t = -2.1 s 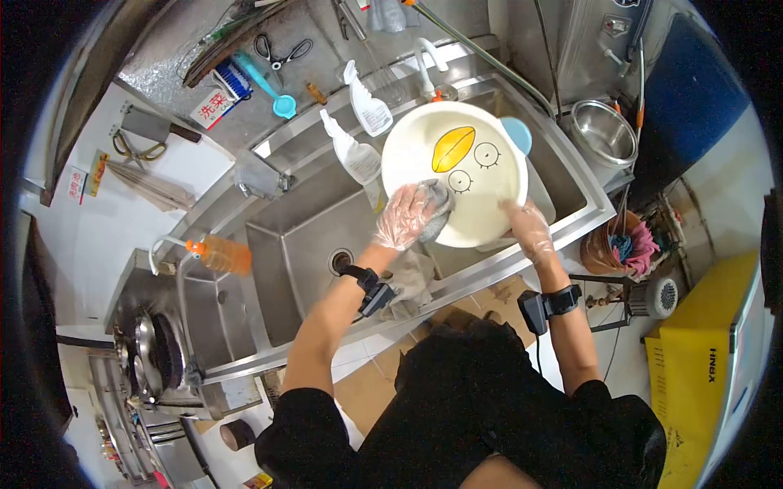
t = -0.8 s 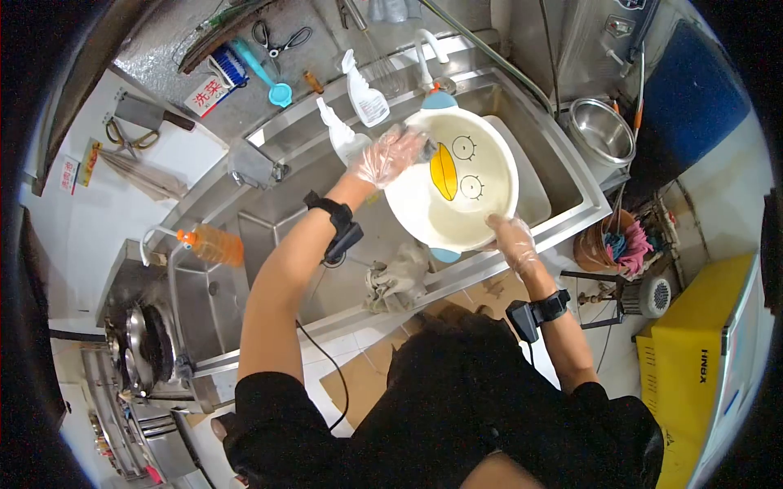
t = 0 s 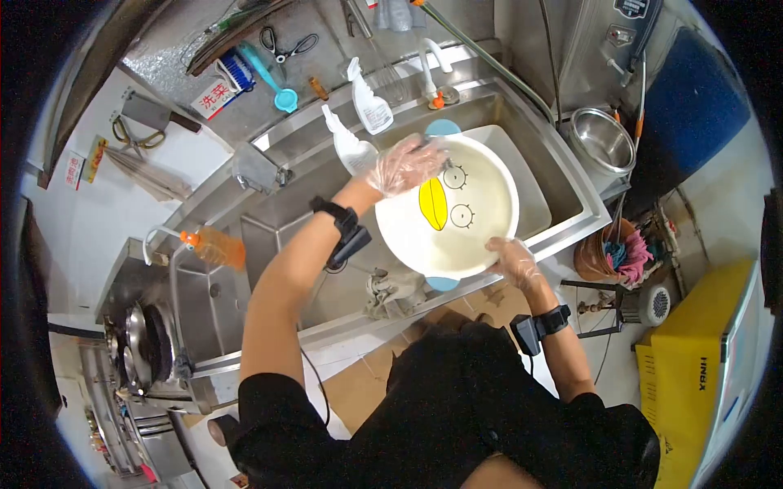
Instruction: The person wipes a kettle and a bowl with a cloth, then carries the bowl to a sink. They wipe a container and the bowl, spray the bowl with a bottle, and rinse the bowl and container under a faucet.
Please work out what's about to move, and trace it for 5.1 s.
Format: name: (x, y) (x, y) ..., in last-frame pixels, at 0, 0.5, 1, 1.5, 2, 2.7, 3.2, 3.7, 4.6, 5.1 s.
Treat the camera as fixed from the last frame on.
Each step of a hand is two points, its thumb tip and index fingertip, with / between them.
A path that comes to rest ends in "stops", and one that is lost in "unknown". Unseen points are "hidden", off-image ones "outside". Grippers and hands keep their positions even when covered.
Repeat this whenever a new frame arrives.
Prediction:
white round basin with duck face: (448, 205) (456, 205) (457, 201) (457, 196) (482, 182) (473, 183) (467, 180) (466, 187) (467, 192) (476, 189)
gray cleaning cloth: (426, 154) (456, 175) (443, 231) (441, 168) (419, 158) (438, 186) (449, 212) (461, 228) (423, 180) (440, 194)
left hand: (424, 174)/(441, 161) (450, 195)/(467, 183) (425, 240)/(429, 234) (453, 188)/(447, 172) (415, 175)/(415, 159) (447, 204)/(449, 194) (446, 219)/(444, 216) (461, 236)/(458, 230) (421, 170)/(431, 169) (452, 178)/(456, 178)
right hand: (489, 242)/(483, 245) (495, 242)/(488, 244) (494, 237)/(488, 242) (490, 239)/(482, 242) (500, 230)/(493, 231) (498, 225)/(492, 228) (500, 211)/(489, 217) (496, 217)/(487, 228) (482, 238)/(517, 202) (500, 241)/(530, 200)

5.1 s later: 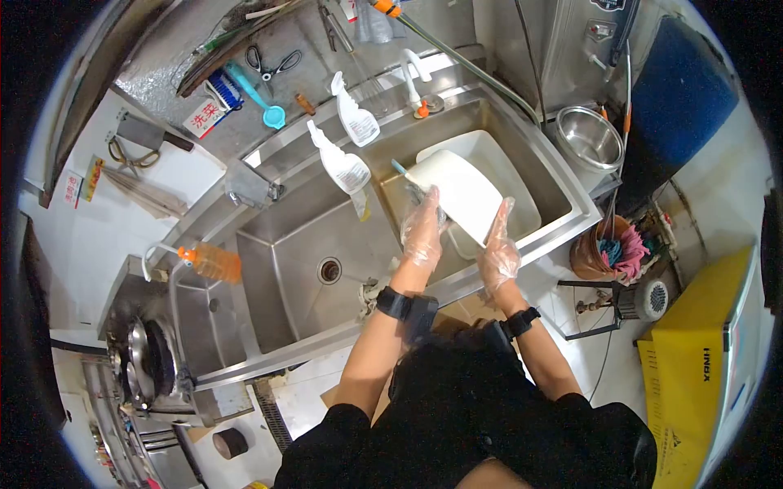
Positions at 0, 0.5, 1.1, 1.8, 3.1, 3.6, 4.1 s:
white round basin with duck face: (458, 196) (473, 197) (508, 199) (507, 209) (503, 178) (487, 188) (508, 195)
gray cleaning cloth: (421, 203) (439, 238) (448, 182) (483, 157) (459, 194) (529, 162) (446, 186)
left hand: (431, 186)/(437, 187) (430, 216)/(434, 208) (478, 197)/(456, 180) (502, 169)/(495, 148) (483, 210)/(461, 183) (540, 201)/(549, 172) (458, 195)/(450, 174)
right hand: (485, 245)/(513, 203) (525, 208)/(509, 200) (534, 188)/(524, 190) (538, 207)/(528, 212) (567, 184)/(545, 173) (559, 187)/(536, 177) (565, 185)/(546, 183)

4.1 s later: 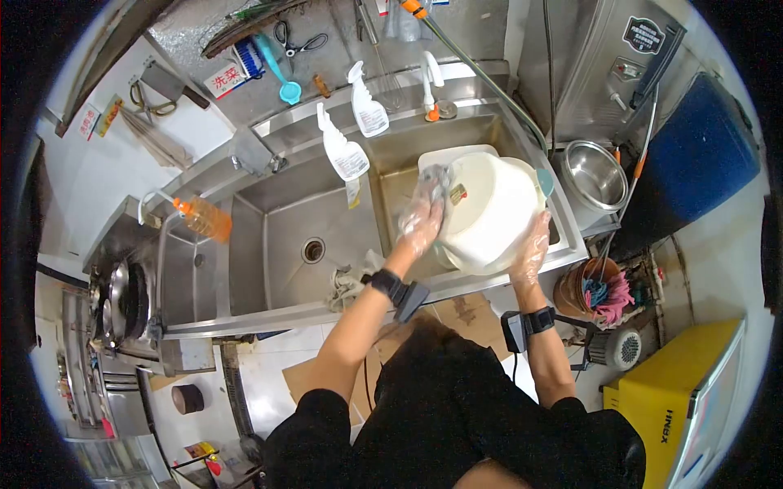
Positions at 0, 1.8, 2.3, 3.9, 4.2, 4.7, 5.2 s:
white round basin with duck face: (489, 211) (492, 183) (509, 185) (496, 177) (485, 159) (478, 162) (477, 196)
gray cleaning cloth: (431, 191) (367, 204) (365, 226) (364, 235) stops
white rectangular plastic tub: (447, 177) (447, 177) (447, 177) (467, 210) (462, 206) (465, 197) (460, 210)
left hand: (440, 201)/(436, 180) (368, 205)/(367, 189) (392, 226)/(379, 205) (442, 267)/(439, 271) (431, 263)/(430, 261) (444, 239)/(436, 249) (422, 261)/(420, 264)
right hand: (548, 212)/(532, 208) (525, 193)/(537, 168) (516, 176)/(519, 180) (517, 193)/(532, 182) (506, 174)/(520, 152) (496, 184)/(511, 165) (490, 207)/(490, 212)

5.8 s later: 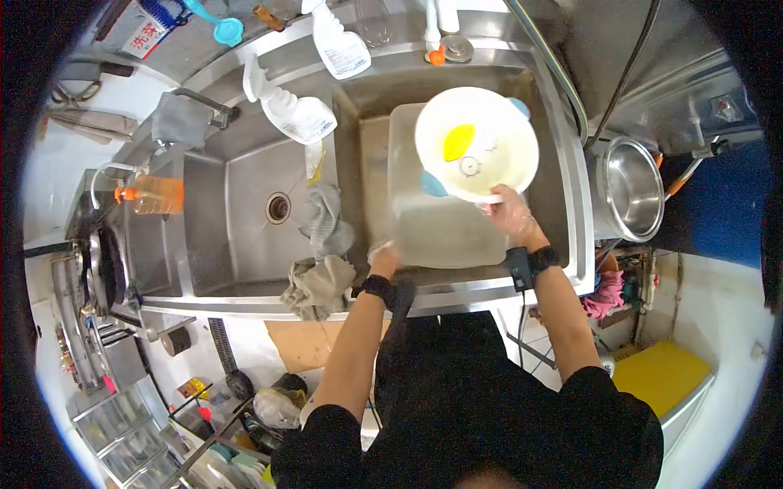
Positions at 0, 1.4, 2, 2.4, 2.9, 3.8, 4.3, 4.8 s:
white round basin with duck face: (477, 144) (476, 154) (487, 151) (443, 146) (426, 167) (429, 186) (436, 182) (453, 133)
left hand: (399, 251)/(398, 248) (435, 175)/(446, 179) (424, 178)/(373, 148) (390, 163)/(381, 135) (380, 182)/(378, 147) (386, 201)/(385, 168) (394, 193)/(395, 161) (404, 141)/(408, 113)
right hand: (484, 203)/(484, 194) (532, 198)/(557, 156) (542, 186)/(559, 141) (508, 167)/(496, 132) (435, 49)/(445, 44) (437, 56)/(440, 56) (431, 58)/(437, 55) (514, 94)/(516, 111)

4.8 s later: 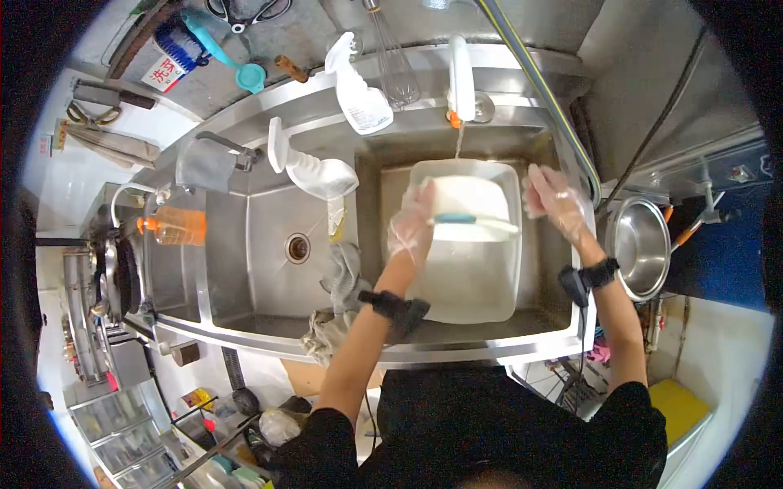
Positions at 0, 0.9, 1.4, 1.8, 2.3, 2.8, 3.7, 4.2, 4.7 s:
white round basin with duck face: (470, 208) (451, 153) (425, 158) (470, 169) (476, 166) (436, 198) (449, 222) (452, 227) (449, 220)
left hand: (423, 213)/(428, 185) (431, 190)/(403, 151) (394, 210)/(380, 200) (419, 192)/(429, 184) (429, 169)/(434, 165) (415, 201)/(417, 198) (388, 272)/(383, 260) (391, 282)/(389, 271) (409, 285)/(406, 274)
right hand: (531, 175)/(532, 190) (499, 144)/(492, 149) (478, 140)/(466, 142) (530, 178)/(511, 168) (523, 196)/(514, 195) (491, 234)/(505, 217) (493, 245)/(494, 239) (501, 247)/(495, 251) (497, 254)/(494, 248)

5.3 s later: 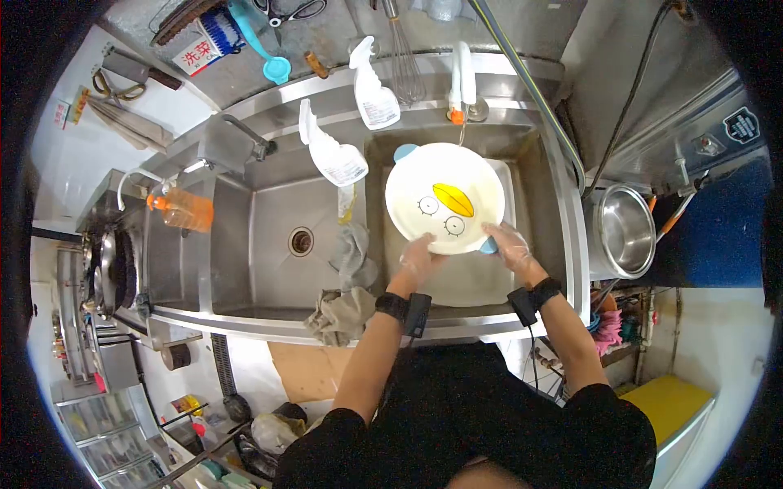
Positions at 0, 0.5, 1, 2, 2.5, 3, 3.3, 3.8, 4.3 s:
white round basin with duck face: (445, 198) (444, 204) (445, 195) (493, 215) (610, 235) (637, 232) (631, 232) stops
left hand: (434, 231)/(437, 233) (429, 242)/(431, 242) (429, 231)/(434, 234) (451, 271)/(456, 260) (438, 272)/(432, 259) (435, 271)/(439, 266) (440, 262)/(444, 253) (456, 174)/(455, 171) (438, 176)/(442, 175)
right hand: (487, 222)/(483, 223) (475, 123)/(477, 115) (457, 115)/(472, 113) (532, 247)/(541, 224) (615, 285)/(622, 279) (623, 255)/(624, 253) (628, 256)/(613, 259) (500, 136)/(496, 125) (465, 115)/(462, 113)

